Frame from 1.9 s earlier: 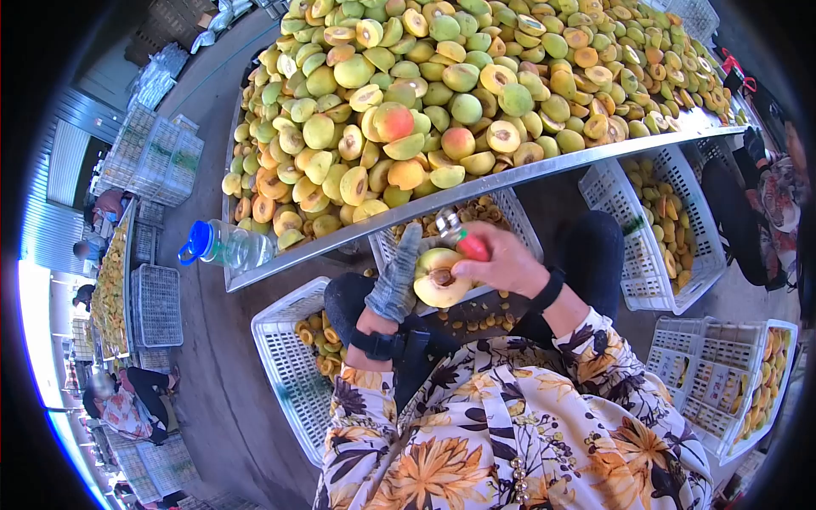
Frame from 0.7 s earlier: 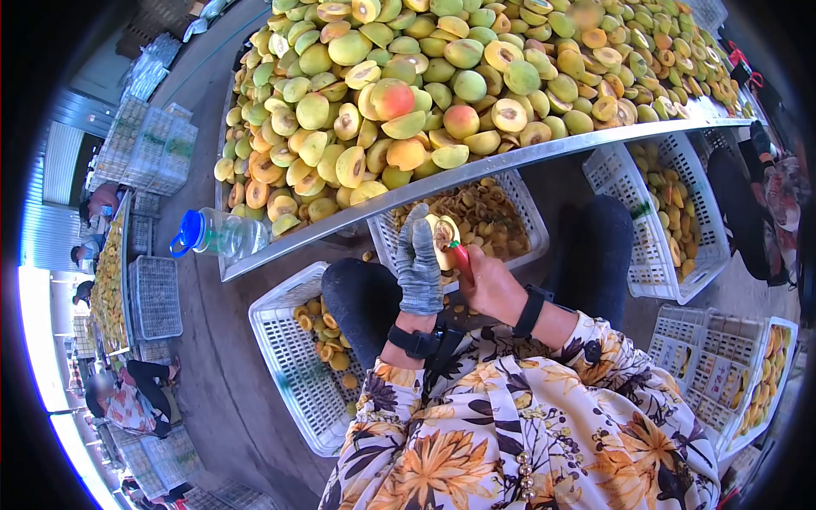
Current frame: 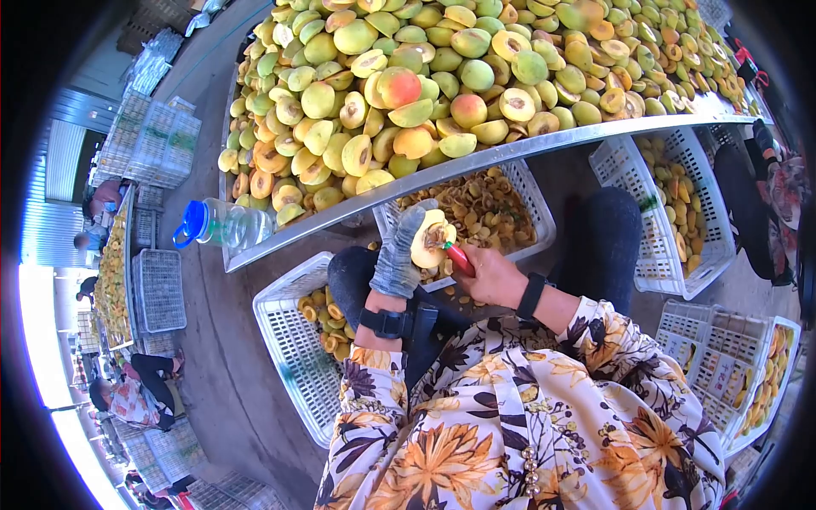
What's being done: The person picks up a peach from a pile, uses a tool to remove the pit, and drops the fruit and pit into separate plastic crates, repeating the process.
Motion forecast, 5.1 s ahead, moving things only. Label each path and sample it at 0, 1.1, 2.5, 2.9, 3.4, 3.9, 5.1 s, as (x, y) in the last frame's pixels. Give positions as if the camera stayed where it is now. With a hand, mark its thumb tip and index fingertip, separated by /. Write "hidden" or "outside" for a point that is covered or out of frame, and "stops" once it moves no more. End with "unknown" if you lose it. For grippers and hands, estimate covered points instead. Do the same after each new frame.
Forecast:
red-handled pitting tool: (455, 254) (435, 259) (435, 245) (442, 240) (434, 244) (434, 259) (431, 264)
large yellow peach half: (432, 238) (428, 239) (410, 236) (414, 233) (421, 232) (426, 242) (425, 243)
peach pit with yellow flesh: (435, 237) (427, 241) (409, 235) (414, 231) (420, 228) (423, 240) (422, 243)
left hand: (416, 212)/(429, 205) (413, 220)/(414, 215) (383, 212)/(406, 212) (387, 213)/(399, 205) (396, 216)/(402, 203) (409, 218)/(415, 213) (413, 218)/(415, 217)
right hand: (458, 274)/(461, 266) (441, 291)/(440, 283) (447, 255)/(447, 242) (444, 261)/(457, 248) (442, 265)/(445, 251) (448, 284)/(449, 275) (441, 291)/(444, 285)

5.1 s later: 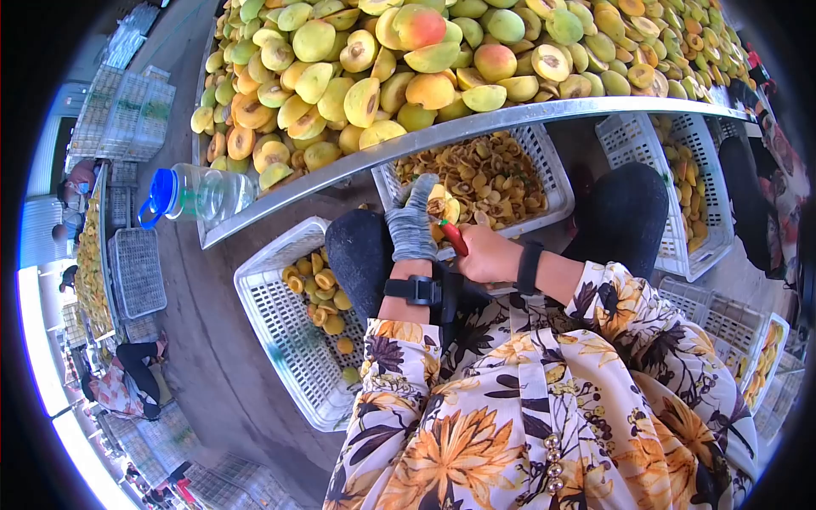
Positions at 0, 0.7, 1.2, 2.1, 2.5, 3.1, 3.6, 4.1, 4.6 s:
red-handled pitting tool: (450, 233) (446, 233) (434, 235) (499, 196) (482, 203) (485, 206) (498, 195) (485, 224) (495, 226)
large yellow peach half: (441, 208) (430, 210) (426, 212) (431, 208) (449, 213) (462, 221) (470, 260) (478, 284) (478, 287)
peach pit with yellow flesh: (437, 208) (432, 205) (430, 208) (499, 161) (468, 175) (470, 186) (479, 179) (479, 205) (487, 203)
left hand: (428, 179)/(429, 178) (418, 176)/(426, 176) (412, 174)/(435, 173) (399, 174)/(441, 175) (436, 183)/(451, 179) (466, 191)/(462, 186) (465, 189)/(476, 201) (448, 198)/(469, 213) (479, 221)/(501, 243)
right hand: (462, 265)/(465, 258) (454, 270)/(451, 261) (436, 272)/(431, 265) (482, 215)/(485, 202) (474, 235)/(477, 224) (497, 226)/(501, 215) (514, 213)/(514, 196) (475, 248)/(475, 239) (482, 255)/(485, 245)

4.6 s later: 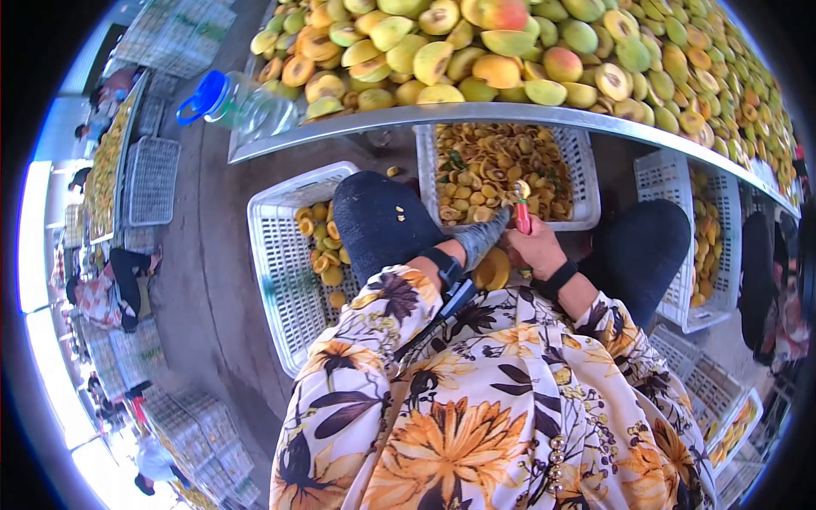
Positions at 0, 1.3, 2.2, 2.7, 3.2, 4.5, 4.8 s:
red-handled pitting tool: (523, 213) (529, 200) (525, 185) (540, 191) (586, 177) (524, 207) (521, 215)
large yellow peach half: (491, 268) (503, 224) (455, 209) (494, 181) (511, 161) (525, 173) (521, 183)
left hand: (509, 205)/(524, 232) (518, 181)/(528, 178) (476, 175)/(483, 183) (502, 149)/(507, 143) (481, 126)/(492, 122) (510, 137)/(511, 125) (523, 149)/(522, 135)
right hand: (504, 237)/(509, 229) (544, 219)/(548, 209) (531, 211)/(541, 204) (522, 223)/(546, 186) (562, 188)/(586, 179) (522, 233)/(528, 221) (524, 245)/(527, 237)

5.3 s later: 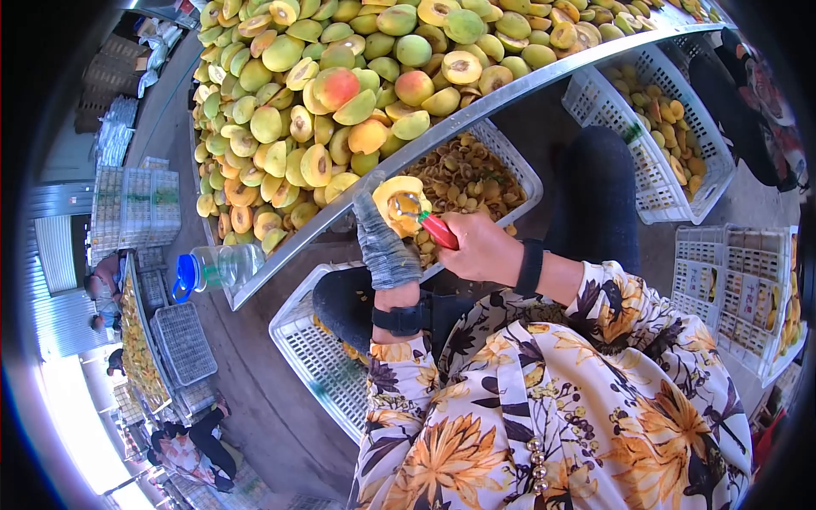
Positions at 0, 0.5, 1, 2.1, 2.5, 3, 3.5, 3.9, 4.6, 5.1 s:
red-handled pitting tool: (433, 226) (426, 231) (423, 243) (419, 225) (421, 227) (423, 236) (424, 249) (420, 259) (417, 247) (447, 206)
large yellow peach half: (402, 205) (412, 203) (405, 215) (394, 215) (400, 214) (406, 226) (405, 228) (384, 224) (396, 227) (371, 215)
left hand: (361, 195)/(381, 178) (370, 199)/(377, 179) (361, 199)/(376, 186) (352, 203)/(375, 187) (365, 204)/(379, 183) (379, 213)/(383, 200) (396, 216)/(391, 203) (340, 212)/(366, 196) (370, 214)/(377, 197) (363, 201)/(357, 182)
right hand: (444, 247)/(447, 238) (435, 259)/(439, 249) (447, 269)/(450, 264) (438, 248)/(440, 234) (443, 247)/(444, 233) (445, 261)/(442, 250) (451, 281)/(450, 282) (446, 262)/(438, 244) (443, 274)/(441, 271) (453, 223)/(444, 207)

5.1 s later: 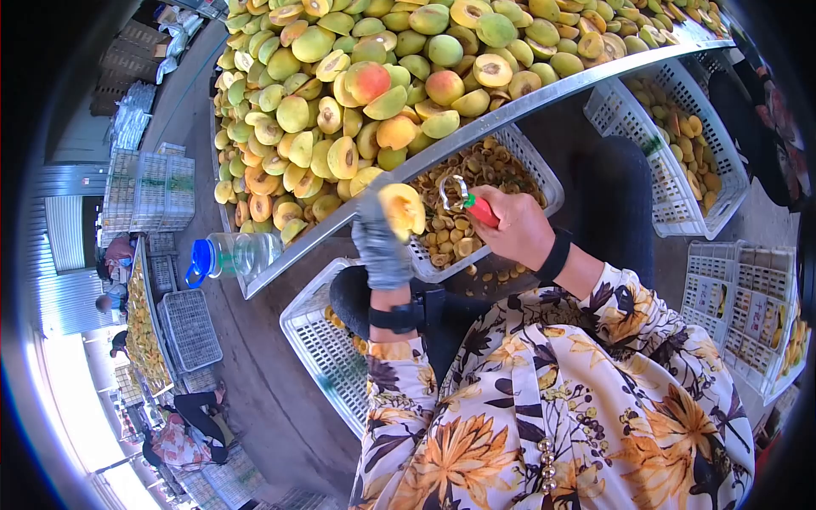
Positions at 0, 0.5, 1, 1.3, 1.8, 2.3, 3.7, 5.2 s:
red-handled pitting tool: (476, 207) (464, 213) (425, 264) (409, 261) (410, 256) (449, 162) (441, 226) (492, 221)
large yellow peach half: (400, 210) (349, 270) hidden hidden hidden hidden hidden hidden
yellow peach half: (343, 157) (343, 157) (343, 157) (343, 158) (342, 160) (366, 177) (419, 217) (346, 289)
left hand: (394, 196)/(387, 176) (290, 272)/(340, 239) (248, 273)/(297, 235) (266, 186)/(329, 155) (349, 190)/(327, 179) (354, 172)/(349, 162) (381, 161)/(424, 182) (336, 271)/(323, 266)
right hand: (480, 223)/(472, 207) (459, 233)/(454, 202) (424, 303)/(415, 261) (400, 319)/(385, 259) (409, 288)/(413, 265) (436, 198)/(440, 147) (456, 240)/(450, 229) (501, 234)/(495, 221)

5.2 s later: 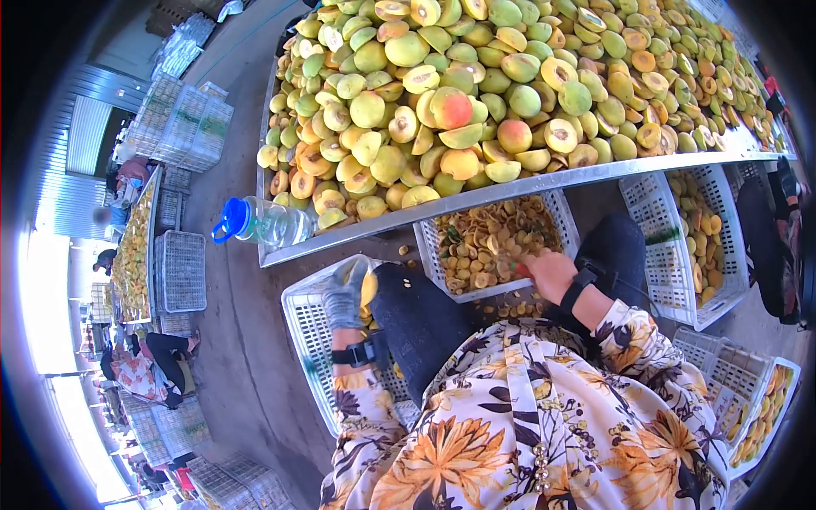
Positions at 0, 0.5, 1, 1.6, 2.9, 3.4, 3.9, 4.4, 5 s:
red-handled pitting tool: (520, 268) (504, 275) (462, 231) (490, 199) (470, 263) (471, 271) (497, 259) (500, 275) (474, 241)
pale yellow-green peach half: (366, 145) (361, 140) (410, 205) (456, 218) (454, 239) (468, 245) hidden hidden hidden
yellow peach half: (420, 198) (420, 198) (420, 198) (420, 198) (420, 198) (420, 198) (420, 198) (419, 188) (447, 221)
left hand: (368, 270)/(355, 261) (392, 145)/(371, 128) (370, 185)/(401, 179) (407, 194)/(449, 182) (431, 211)/(450, 206) (457, 210)/(473, 213) (335, 266)/(330, 264) (432, 190)/(418, 177) (421, 201)/(437, 188)
right hand: (525, 280)/(523, 268) (499, 296)/(507, 292) (459, 251)/(466, 232) (461, 221)/(468, 218) (472, 281)/(474, 273) (467, 304)/(460, 303) (490, 282)/(497, 264) (496, 294)/(504, 277) (471, 259)/(483, 250)

